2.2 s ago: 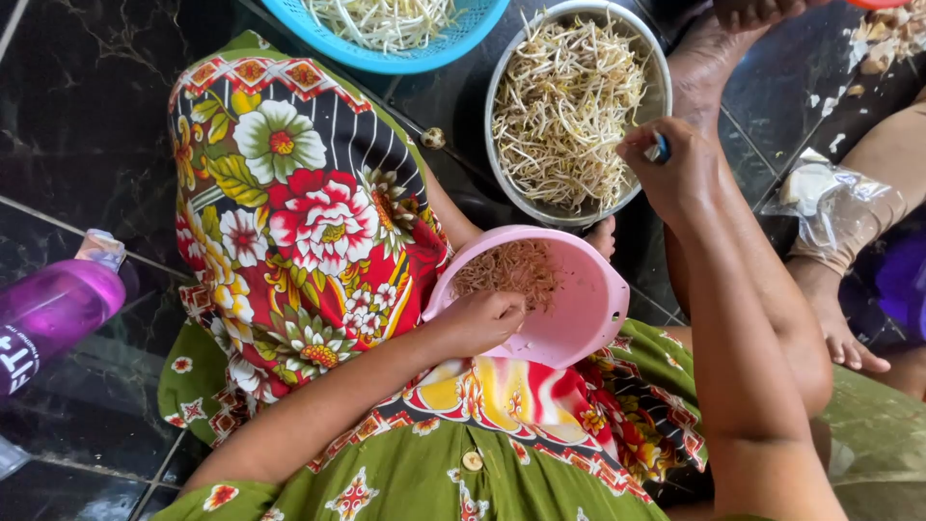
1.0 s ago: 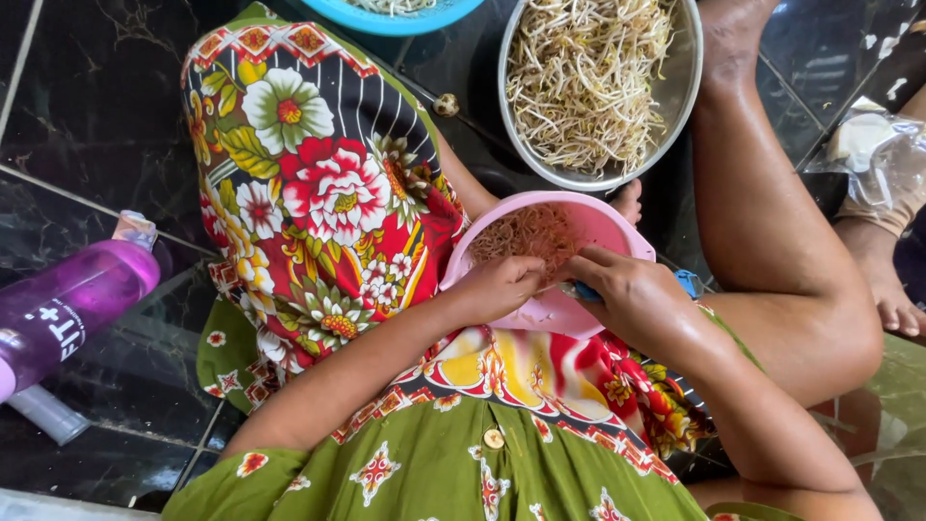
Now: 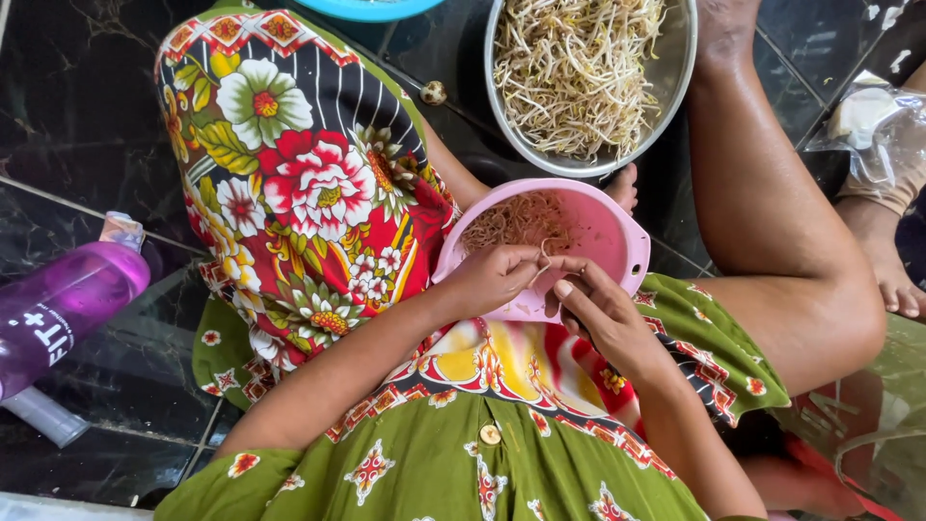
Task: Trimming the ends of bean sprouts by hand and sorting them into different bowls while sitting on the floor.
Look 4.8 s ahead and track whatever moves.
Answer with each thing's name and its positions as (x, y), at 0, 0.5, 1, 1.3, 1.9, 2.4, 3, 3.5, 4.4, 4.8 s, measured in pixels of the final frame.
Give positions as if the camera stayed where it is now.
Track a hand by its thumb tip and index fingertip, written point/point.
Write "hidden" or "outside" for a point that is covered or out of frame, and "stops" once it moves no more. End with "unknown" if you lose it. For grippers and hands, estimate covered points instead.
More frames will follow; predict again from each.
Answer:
small knife with blue handle: (577, 316) (586, 335) (607, 298) (602, 292) (675, 207) (607, 65) (703, 146) (611, 287) (580, 289) (572, 282)
single bean sprout: hidden hidden hidden hidden hidden hidden (638, 124) (551, 279) (542, 257) (542, 259)
left hand: (531, 272)/(530, 290) (529, 275)/(536, 289) (532, 274)/(531, 293) (531, 276)/(535, 291) (521, 274)/(518, 290) (517, 279)/(507, 289) (520, 275)/(524, 290) (528, 264)/(540, 277) stops
right hand: (567, 289)/(550, 264) (559, 281)/(546, 268) (571, 285)/(569, 277) (548, 280)/(552, 269) (597, 201)/(597, 182) (606, 58)/(582, 40) (644, 115)/(643, 104) (569, 262)/(566, 248) (558, 275)/(555, 234) (547, 272)/(550, 242)

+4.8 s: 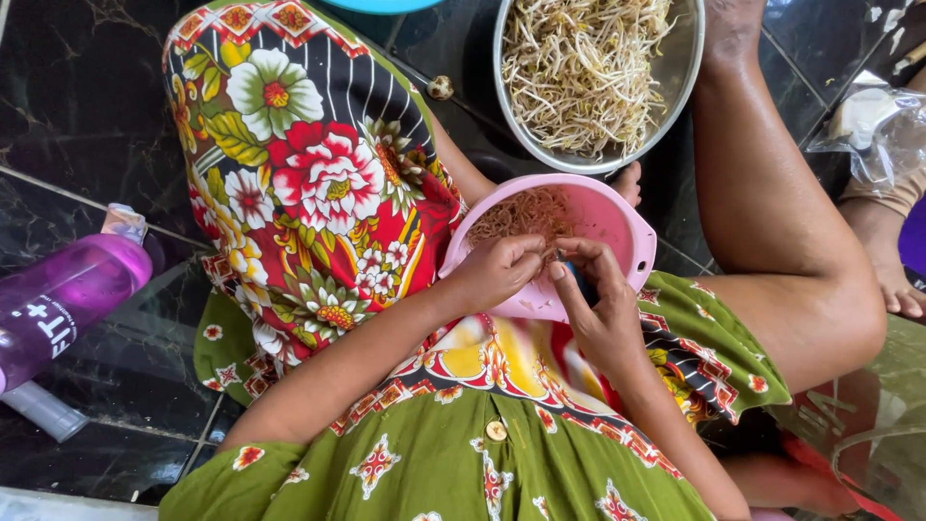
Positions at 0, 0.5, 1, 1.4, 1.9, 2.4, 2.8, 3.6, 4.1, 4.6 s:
small knife with blue handle: (579, 279) (577, 279) (586, 281) (590, 287) (583, 273) (569, 20) (559, 47) (549, 48) (649, 89) (650, 249)
single bean sprout: (548, 256) (549, 257) (548, 258) (542, 258) (531, 265) hidden hidden hidden hidden hidden
single bean sprout: hidden hidden hidden hidden hidden hidden hidden hidden (604, 98) (555, 273)
left hand: (526, 264)/(539, 278) (527, 263)/(541, 276) (529, 268)/(540, 283) (531, 266)/(533, 283) (519, 264)/(530, 275) (510, 266)/(519, 275) (513, 265)/(519, 277) (510, 265)/(515, 280) (517, 264)/(520, 278) (522, 264)/(530, 277)
right hand: (553, 269)/(557, 239) (551, 267)/(553, 247) (554, 267)/(555, 250) (571, 263)/(570, 222) (541, 274)/(542, 264) (543, 30)/(545, 6) (533, 60)/(536, 44) (529, 52)/(538, 46) (609, 95)/(629, 92) (590, 261)/(586, 253)

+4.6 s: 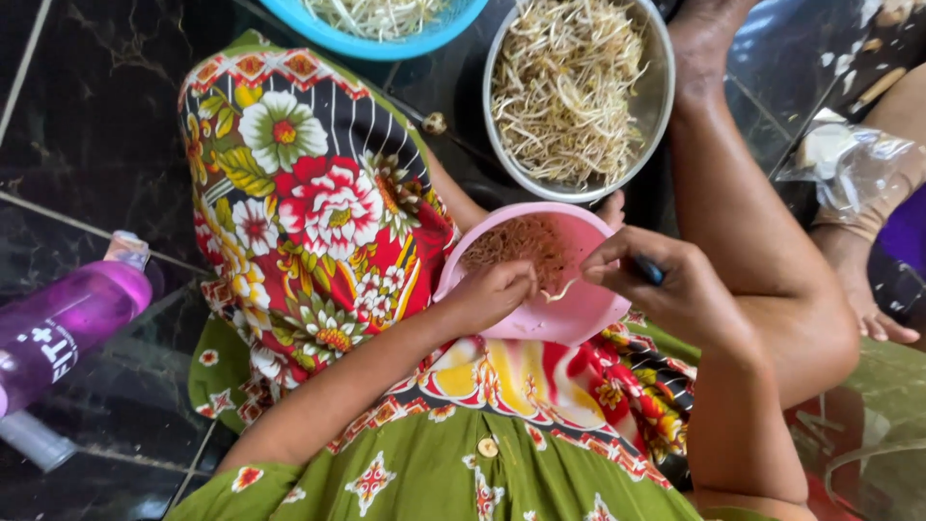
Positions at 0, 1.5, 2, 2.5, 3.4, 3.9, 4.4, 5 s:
small knife with blue handle: (647, 269) (570, 315) (574, 310) (576, 306) (578, 300) (621, 63) (591, 94) (656, 279)
single bean sprout: (558, 292) (540, 285) (544, 288) (545, 283) (531, 295) hidden hidden hidden
right hand: (591, 281)/(587, 274) (559, 303)/(549, 283) (567, 295)/(557, 273) (577, 295)/(561, 271) (547, 307)/(549, 295) (584, 47)/(572, 9) (573, 92)/(587, 87) (623, 236)/(618, 226)

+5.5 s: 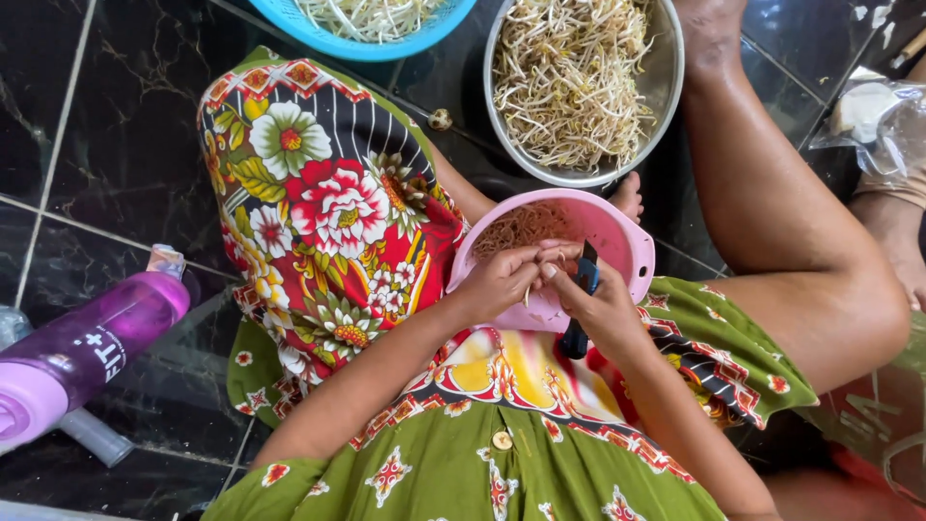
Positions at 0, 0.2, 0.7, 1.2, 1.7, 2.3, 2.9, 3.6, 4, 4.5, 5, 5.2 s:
small knife with blue handle: (582, 297) (599, 299) (582, 278) (593, 270) (588, 276) (647, 19) (631, 93) (588, 81) (651, 89) (645, 83) (702, 229) (662, 263)
single bean sprout: (530, 287) (531, 275) (546, 258) (551, 261) (542, 261) hidden hidden hidden hidden hidden hidden hidden
single bean sprout: hidden hidden hidden hidden hidden hidden hidden hidden (611, 84) (608, 75) (623, 195) (576, 226)
left hand: (532, 270)/(551, 277) (531, 270)/(539, 288) (534, 276)/(544, 291) (537, 277)/(542, 294) (538, 277)/(540, 294) (531, 278)/(535, 292) (536, 279)/(544, 295) (536, 280)/(543, 295) (538, 280)/(542, 294) (536, 280)/(542, 296) (534, 280)/(544, 293) (537, 275)/(546, 289)
right hand: (544, 262)/(540, 253) (614, 251)/(569, 225) (547, 269)/(548, 241) (571, 257)/(562, 230) (538, 274)/(540, 258) (617, 17)/outside (591, 99)/(588, 66) (567, 88)/(569, 73) (611, 93)/(614, 82) (609, 82)/(611, 70) (662, 197)/(663, 181) (593, 260)/(599, 236)

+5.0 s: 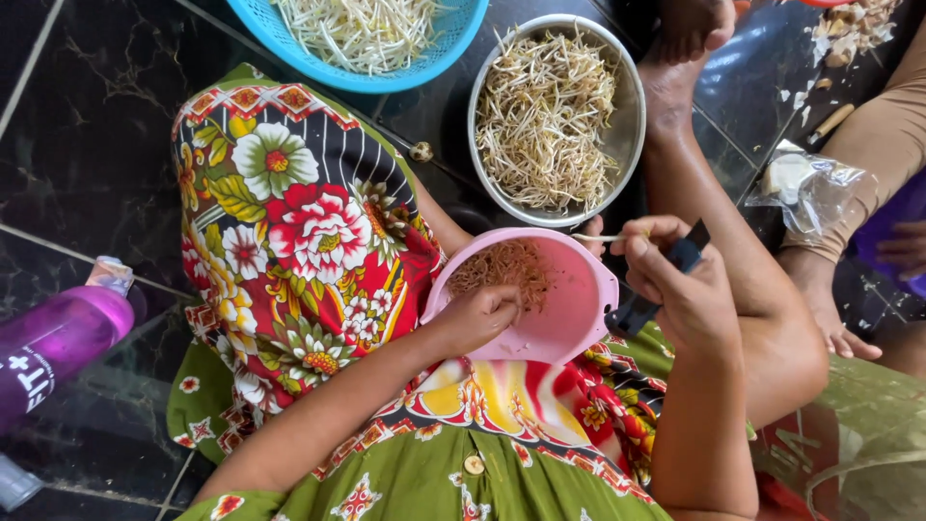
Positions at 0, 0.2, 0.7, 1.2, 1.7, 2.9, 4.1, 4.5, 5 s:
small knife with blue handle: (666, 272) (631, 302) (545, 349) (563, 343) (547, 335) (565, 323) (502, 145) (556, 136) (616, 152)
single bean sprout: (596, 237) (553, 264) (513, 299) (513, 311) (521, 307) (514, 313) hidden hidden hidden
left hand: (507, 312)/(516, 325) (510, 307)/(518, 321) (511, 302)/(515, 315) (511, 306)/(515, 319) (512, 307)/(517, 323) (509, 315)/(514, 333) (495, 319)/(499, 342) (497, 318)/(501, 339) (499, 317)/(505, 337)
right hand: (631, 241)/(632, 227) (569, 296)/(575, 274) (507, 338)/(507, 327) (572, 302)/(533, 279) (552, 302)/(529, 296) (521, 314)/(518, 307) (490, 155)/(499, 143) (521, 146)/(524, 132) (568, 153)/(581, 130)

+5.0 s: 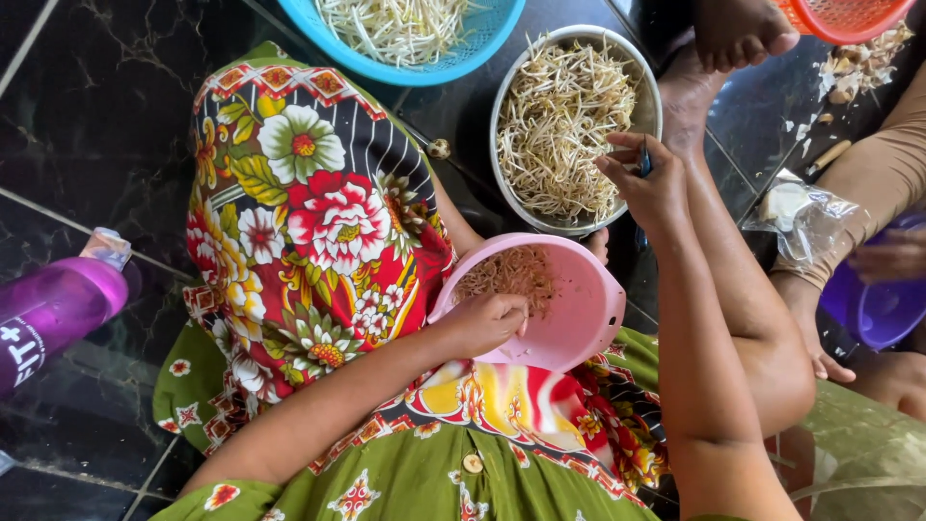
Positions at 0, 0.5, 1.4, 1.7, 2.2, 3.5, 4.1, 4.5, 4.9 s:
small knife with blue handle: (644, 168) (672, 276) (549, 367) (562, 361) (585, 349) (593, 334) (636, 295) (602, 98) (515, 143)
single bean sprout: (596, 164) (616, 268) (515, 327) (540, 310) (534, 324) (540, 318) (534, 300) hidden hidden
right hand: (597, 163)/(611, 142) (634, 251)/(635, 234) (519, 344)/(510, 336) (598, 325)/(565, 304) (555, 329)/(544, 315) (554, 322)/(555, 310) (594, 302)/(591, 286) (557, 96)/(556, 80) (504, 152)/(512, 155)

